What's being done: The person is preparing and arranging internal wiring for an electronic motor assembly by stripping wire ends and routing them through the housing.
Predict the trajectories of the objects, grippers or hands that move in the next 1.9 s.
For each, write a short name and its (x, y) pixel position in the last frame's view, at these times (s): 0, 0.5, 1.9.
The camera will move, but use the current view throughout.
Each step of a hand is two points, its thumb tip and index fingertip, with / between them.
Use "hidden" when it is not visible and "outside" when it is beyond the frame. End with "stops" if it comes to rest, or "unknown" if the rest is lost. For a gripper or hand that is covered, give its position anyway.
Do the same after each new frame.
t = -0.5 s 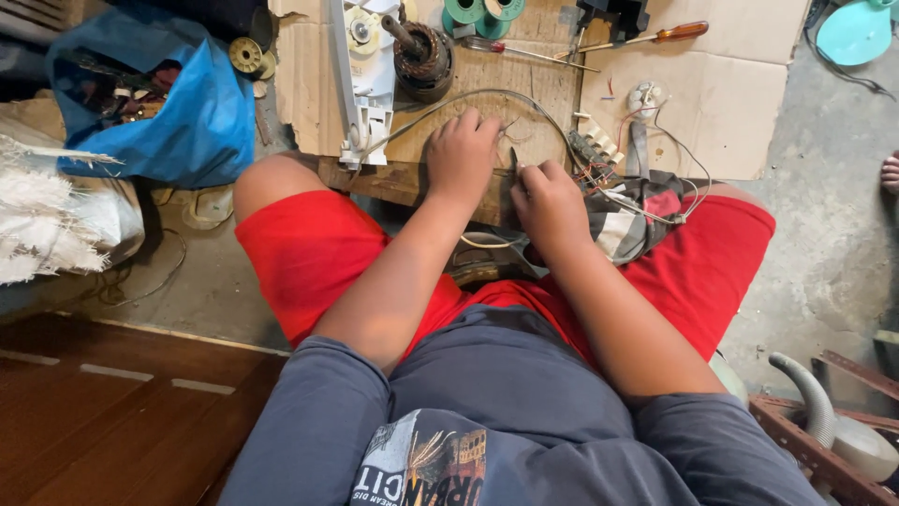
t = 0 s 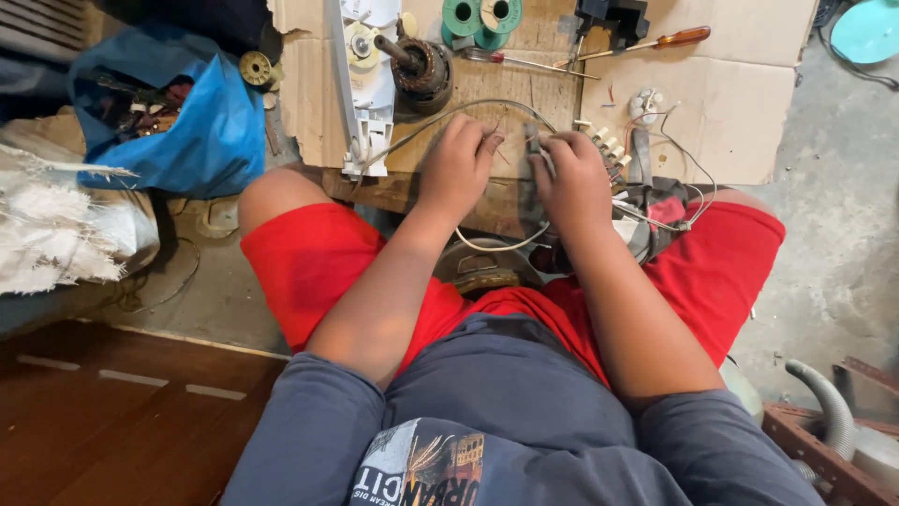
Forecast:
left hand: (503, 137)/(493, 133) (520, 139)/(515, 140) (524, 146)/(533, 152)
right hand: (534, 157)/(543, 143) (552, 142)/(555, 134) (551, 153)/(556, 138)

